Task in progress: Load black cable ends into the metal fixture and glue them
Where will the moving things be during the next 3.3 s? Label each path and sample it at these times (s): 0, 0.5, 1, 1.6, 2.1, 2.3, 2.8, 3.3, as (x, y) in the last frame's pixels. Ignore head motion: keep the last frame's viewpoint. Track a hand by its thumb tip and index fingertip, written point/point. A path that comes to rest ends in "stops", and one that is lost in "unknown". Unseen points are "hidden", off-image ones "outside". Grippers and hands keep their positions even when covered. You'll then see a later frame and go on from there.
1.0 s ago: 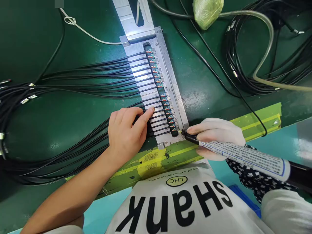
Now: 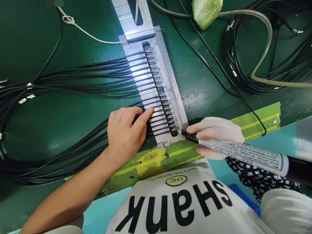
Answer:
glue syringe pen with white label: (243, 153) (243, 152) (242, 151) (244, 153) (256, 148) outside outside hidden
plastic-wrapped tube sheath: (207, 10) (207, 10) (207, 10) (207, 10) (207, 10) (207, 10) outside (163, 133)
left hand: (144, 120)/(153, 109) (144, 120)/(153, 109) (144, 120)/(153, 109) (144, 120)/(153, 109) (144, 122)/(152, 110) (149, 109)/(155, 95) (215, 15)/outside (122, 165)/(122, 146)
right hand: (195, 150)/(197, 141) (195, 150)/(197, 140) (194, 148)/(197, 139) (194, 150)/(197, 139) (201, 151)/(204, 140) (281, 120)/(281, 97) outside unknown

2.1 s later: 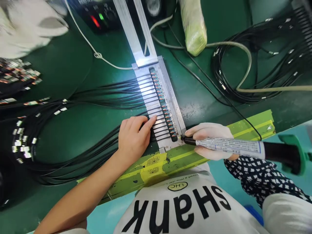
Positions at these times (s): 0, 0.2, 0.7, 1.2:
glue syringe pen with white label: (236, 146) (291, 116) outside outside
plastic-wrapped tube sheath: (193, 25) (193, 25) (208, 26) (159, 126)
left hand: (149, 128)/(155, 119) (153, 118)/(158, 107) (196, 55)/(193, 7) (130, 162)/(132, 143)
right hand: (195, 151)/(196, 141) (244, 122)/(242, 106) outside outside/(297, 84)

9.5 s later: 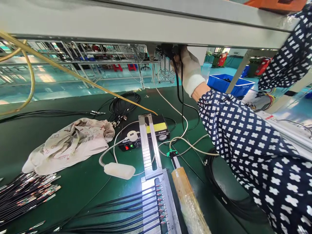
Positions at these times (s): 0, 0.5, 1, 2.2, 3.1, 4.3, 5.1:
plastic-wrapped tube sheath: (189, 203) (189, 203) (186, 194) (196, 176) stops
metal fixture with hinged lid: (160, 208) (160, 208) (160, 208) (160, 208) outside (172, 218) (170, 217)

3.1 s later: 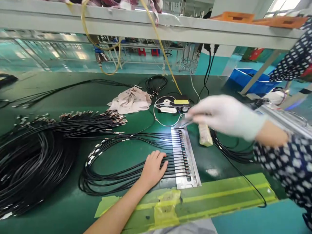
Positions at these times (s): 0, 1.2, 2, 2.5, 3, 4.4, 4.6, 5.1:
metal fixture with hinged lid: (185, 156) (183, 156) (183, 155) (186, 156) (186, 155) (273, 119) (267, 112) (253, 103)
looped bundle of black cables: (107, 144) (107, 144) (107, 144) (107, 144) (108, 157) (216, 112) (218, 104) (213, 99)
left hand: (166, 161)/(167, 158) (136, 138)/(134, 139) (176, 194)/(179, 183) (174, 195)/(178, 185) (82, 146)/(94, 150) (235, 84)/(226, 96) (234, 80)/(228, 90) (225, 80)/(220, 88)
right hand: (193, 118)/(190, 114) (202, 174)/(197, 172) (202, 182)/(201, 167) (193, 179)/(190, 171) (192, 181)/(191, 166) (278, 128)/(271, 125) (268, 119)/(263, 118) (253, 108)/(248, 109)

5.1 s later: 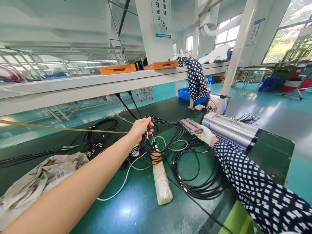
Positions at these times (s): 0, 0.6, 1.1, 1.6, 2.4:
metal fixture with hinged lid: (190, 125) (188, 122) (181, 122) (166, 120) (166, 120)
looped bundle of black cables: (156, 135) (156, 132) (140, 138) (152, 128) (153, 131)
left hand: (153, 116)/(153, 125) (151, 115)/(152, 122) (133, 115)/(136, 122) (150, 112)/(152, 116) (157, 124)/(151, 116)
right hand: (198, 124)/(195, 126) (196, 122)/(194, 124) (194, 124)/(192, 125) (172, 121)/(173, 122) (217, 115)/(218, 112)

